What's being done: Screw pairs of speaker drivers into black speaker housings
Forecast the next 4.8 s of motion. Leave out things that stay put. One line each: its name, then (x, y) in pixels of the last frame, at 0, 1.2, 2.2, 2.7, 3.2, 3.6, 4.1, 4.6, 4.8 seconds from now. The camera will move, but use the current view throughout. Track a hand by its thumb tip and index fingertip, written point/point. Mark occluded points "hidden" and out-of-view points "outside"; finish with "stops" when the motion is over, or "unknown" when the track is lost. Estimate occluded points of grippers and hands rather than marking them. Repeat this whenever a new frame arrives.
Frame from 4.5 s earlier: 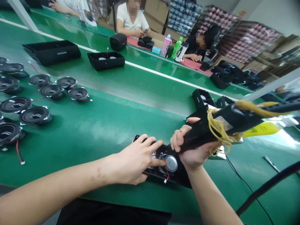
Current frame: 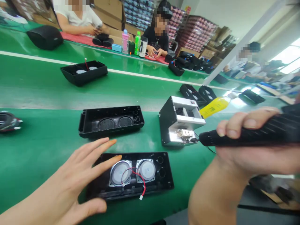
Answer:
black electric screwdriver with yellow bands: (258, 133) (262, 114) (209, 121) (178, 125) (174, 124) (171, 120) (165, 128) (171, 134) (290, 127)
left hand: (106, 192)/(118, 158) (121, 192)/(131, 174) (122, 196)/(132, 175) (123, 194)/(133, 176) (123, 191)/(133, 173) (124, 191)/(133, 172) (123, 191)/(134, 173) (120, 191)/(133, 175) (120, 190)/(132, 174)
right hand: outside (286, 122)/(233, 108) unknown

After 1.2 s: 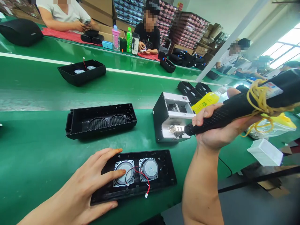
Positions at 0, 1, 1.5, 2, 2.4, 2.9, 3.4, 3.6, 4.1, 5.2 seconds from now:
black electric screwdriver with yellow bands: (244, 105) (192, 114) (159, 119) (156, 118) (155, 115) (150, 123) (156, 129) (264, 114) (265, 107) (200, 130)
left hand: (113, 192)/(123, 173) (114, 196)/(124, 174) (115, 194)/(124, 175) (115, 191)/(125, 172) (115, 191)/(125, 171) (114, 191)/(126, 172) (112, 191)/(124, 174) (112, 190)/(124, 173) (108, 198)/(119, 170) (106, 212)/(118, 180)

